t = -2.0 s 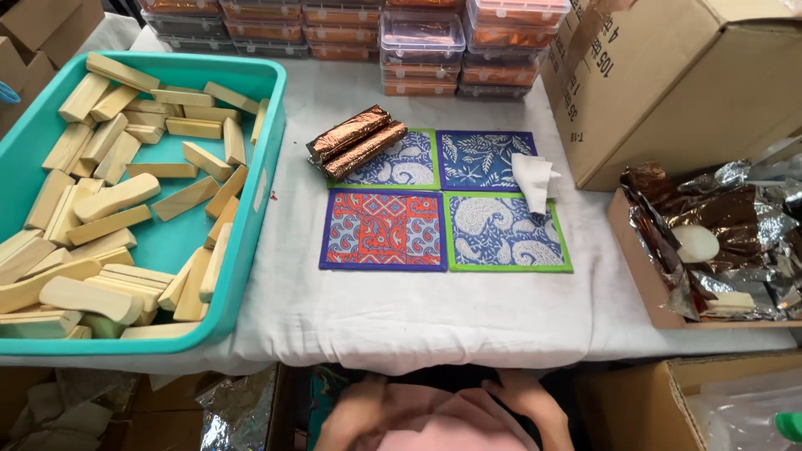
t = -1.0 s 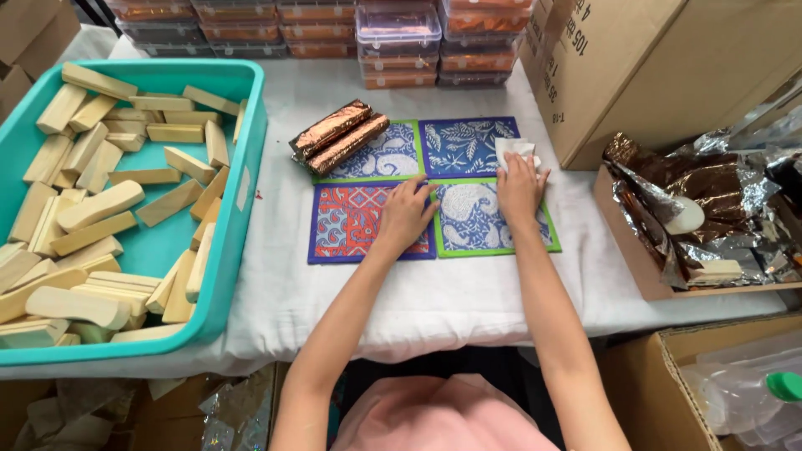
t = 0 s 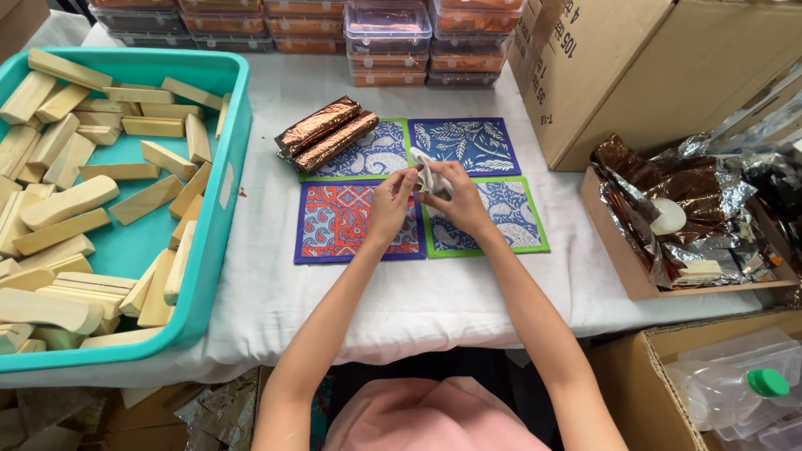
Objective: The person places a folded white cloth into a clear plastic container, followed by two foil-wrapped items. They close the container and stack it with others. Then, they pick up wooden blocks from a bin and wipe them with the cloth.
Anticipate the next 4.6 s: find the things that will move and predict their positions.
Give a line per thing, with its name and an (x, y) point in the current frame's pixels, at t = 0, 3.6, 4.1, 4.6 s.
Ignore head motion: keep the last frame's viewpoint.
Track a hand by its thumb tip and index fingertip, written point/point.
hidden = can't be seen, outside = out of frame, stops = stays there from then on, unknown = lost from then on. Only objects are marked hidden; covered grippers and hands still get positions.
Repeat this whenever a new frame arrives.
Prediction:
white cloth: (426, 175) (423, 193) stops
left hand: (413, 173)/(420, 168) (441, 231)/(433, 201) stops

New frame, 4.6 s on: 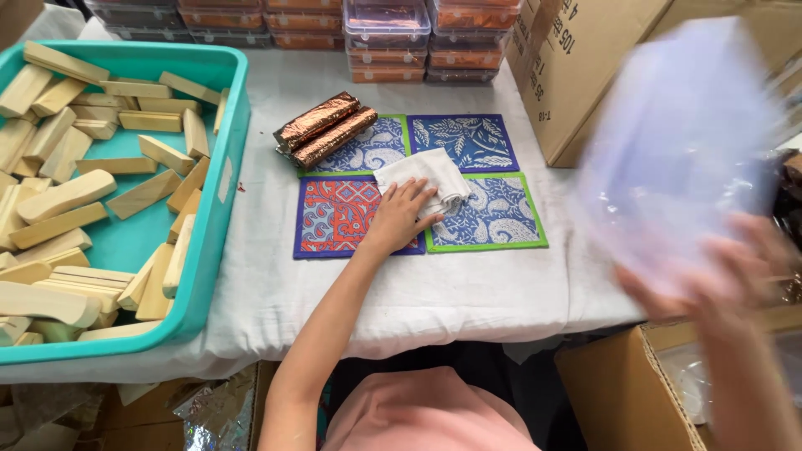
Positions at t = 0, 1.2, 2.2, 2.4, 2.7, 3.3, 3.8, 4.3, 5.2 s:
clear plastic container with hinged lid: (677, 163) (435, 171) (437, 167) (437, 165) (434, 163) (432, 165) (429, 168) (416, 163) (404, 146)
left hand: (442, 218)/(434, 188) (414, 176)/(413, 171) (419, 177)/(414, 164) (414, 172)/(410, 161) (411, 165)/(407, 162) (407, 159)/(401, 160) (396, 153)/(392, 154) (374, 145)/(364, 149) (355, 151)/(336, 118)
right hand: (597, 244)/(625, 268) (456, 164)/(480, 131) (503, 143)/(483, 140) (498, 147)/(484, 143) (496, 143)/(478, 135) (489, 146)/(479, 131) (482, 159)/(487, 125) (478, 160)/(471, 131) (441, 185)/(456, 158)

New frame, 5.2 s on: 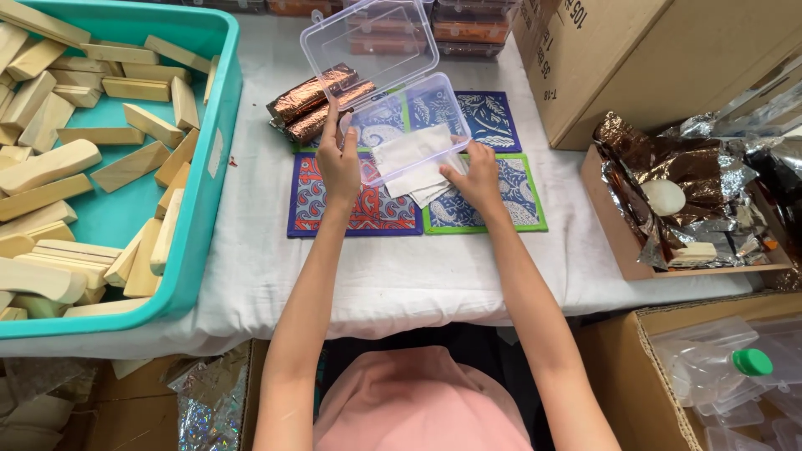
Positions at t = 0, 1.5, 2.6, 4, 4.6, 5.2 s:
white cloth: (420, 164) (419, 163) (415, 170) (430, 174) (406, 165) (392, 142)
clear plastic container with hinged lid: (403, 125) (424, 168) (423, 166) (422, 170) (429, 164) (419, 150)
left hand: (352, 129)/(332, 94) (384, 152)/(385, 133) (383, 157)/(384, 142) (379, 155)/(385, 143) (382, 155)/(387, 148) (391, 176)/(374, 145)
right hand: (442, 167)/(458, 139) (478, 141)/(475, 122) (428, 176)/(417, 158) (439, 187)/(430, 194) (401, 185)/(390, 177) (400, 171)/(385, 153)

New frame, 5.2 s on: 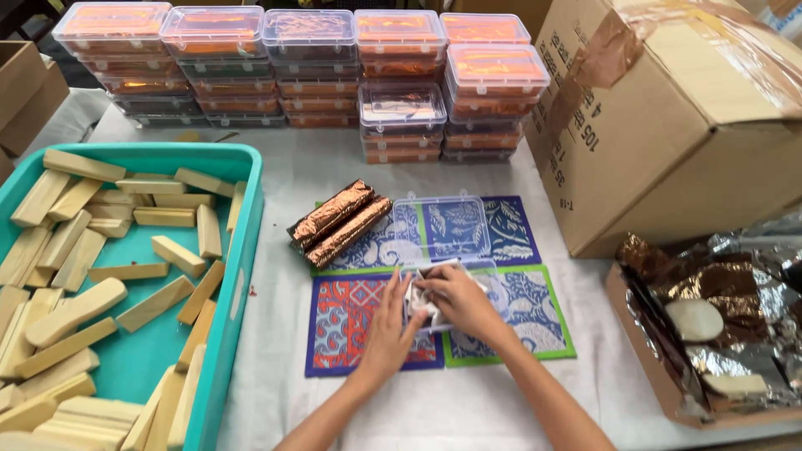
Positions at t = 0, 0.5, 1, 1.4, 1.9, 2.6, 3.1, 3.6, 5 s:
white cloth: (424, 298) (428, 336) (425, 256) (427, 251) (424, 252) (421, 256) (433, 264) (459, 257) (456, 246)
clear plastic container with hinged lid: (449, 282) (449, 327) (447, 246) (447, 239) (447, 237) (451, 238) (451, 240) (452, 240) (446, 229)
left hand: (422, 310)/(405, 276) (438, 389)/(418, 331) (436, 294)/(423, 246) (437, 282)/(422, 238) (438, 284)/(414, 232) (438, 288)/(403, 217) (435, 289)/(401, 218) (434, 290)/(405, 221) (431, 277)/(404, 213)
right hand: (430, 300)/(415, 283) (429, 339)/(416, 324) (429, 259)/(420, 247) (429, 249)/(423, 239) (429, 249)/(422, 240) (419, 257)/(411, 244) (440, 263)/(423, 269) (466, 264)/(451, 271) (471, 249)/(458, 235)

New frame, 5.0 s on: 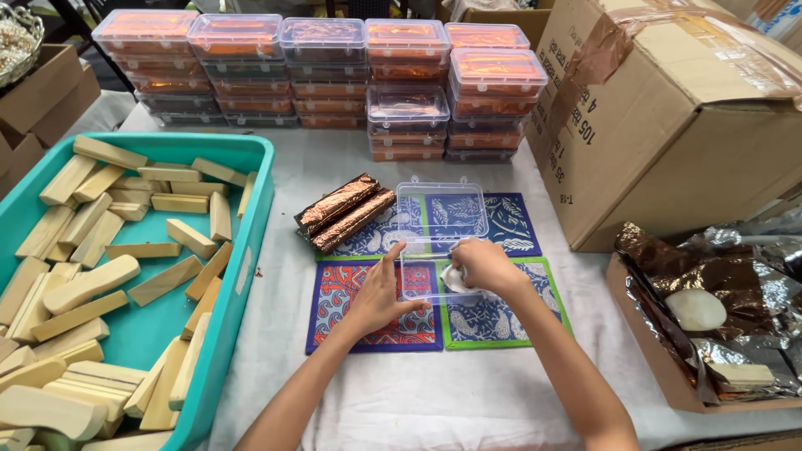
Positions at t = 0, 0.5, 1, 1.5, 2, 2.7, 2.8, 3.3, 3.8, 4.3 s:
white cloth: (455, 277) (457, 289) (419, 277) (447, 267) (454, 280) (420, 261) (422, 258) (544, 193) (538, 219) (538, 219)
left hand: (429, 311)/(401, 243) (430, 312)/(400, 243) (429, 310)/(402, 242) (429, 313)/(402, 243) (430, 312)/(403, 244) (427, 310)/(402, 243) (427, 310)/(401, 243) (429, 312)/(402, 246) (429, 312)/(402, 246) (387, 249)/(380, 223)
right hand: (470, 281)/(457, 266) (458, 297)/(449, 289) (417, 284)/(409, 276) (452, 269)/(441, 263) (459, 281)/(464, 271) (420, 279)/(409, 278) (428, 270)/(414, 266) (541, 208)/(532, 191) (508, 204)/(505, 190) (446, 271)/(443, 262)

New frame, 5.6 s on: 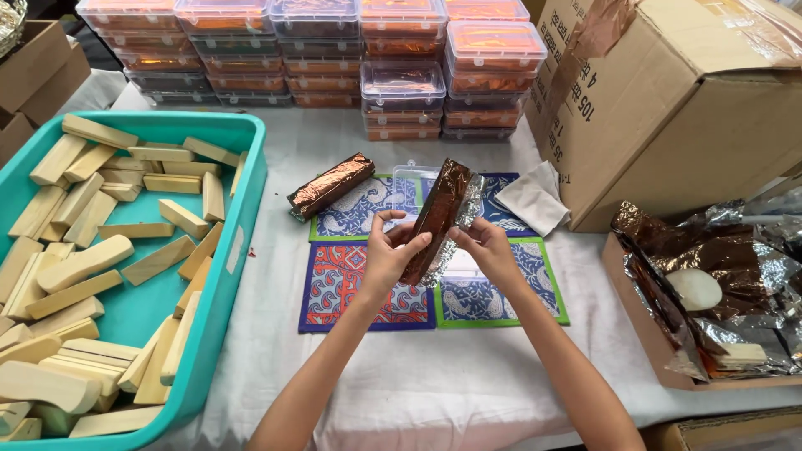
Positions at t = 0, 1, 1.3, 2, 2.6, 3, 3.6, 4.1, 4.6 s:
copper foil-wrapped bar: (437, 222) (443, 218) (452, 211) (436, 254) (439, 264) stops
left hand: (425, 236)/(404, 217) (445, 253)/(443, 217) (444, 251)/(440, 218) (432, 254)/(416, 215) (431, 264)/(424, 253) (426, 264)/(422, 255) (427, 265)/(423, 257) (404, 254)/(410, 237) (405, 269)/(397, 229)
right hand: (451, 234)/(453, 236) (460, 223)/(454, 211) (460, 228)/(463, 204) (448, 258)/(436, 244) (450, 257)/(443, 255) (462, 255)/(458, 250) (478, 265)/(466, 245) (482, 273)/(465, 247) (482, 272)/(466, 250)

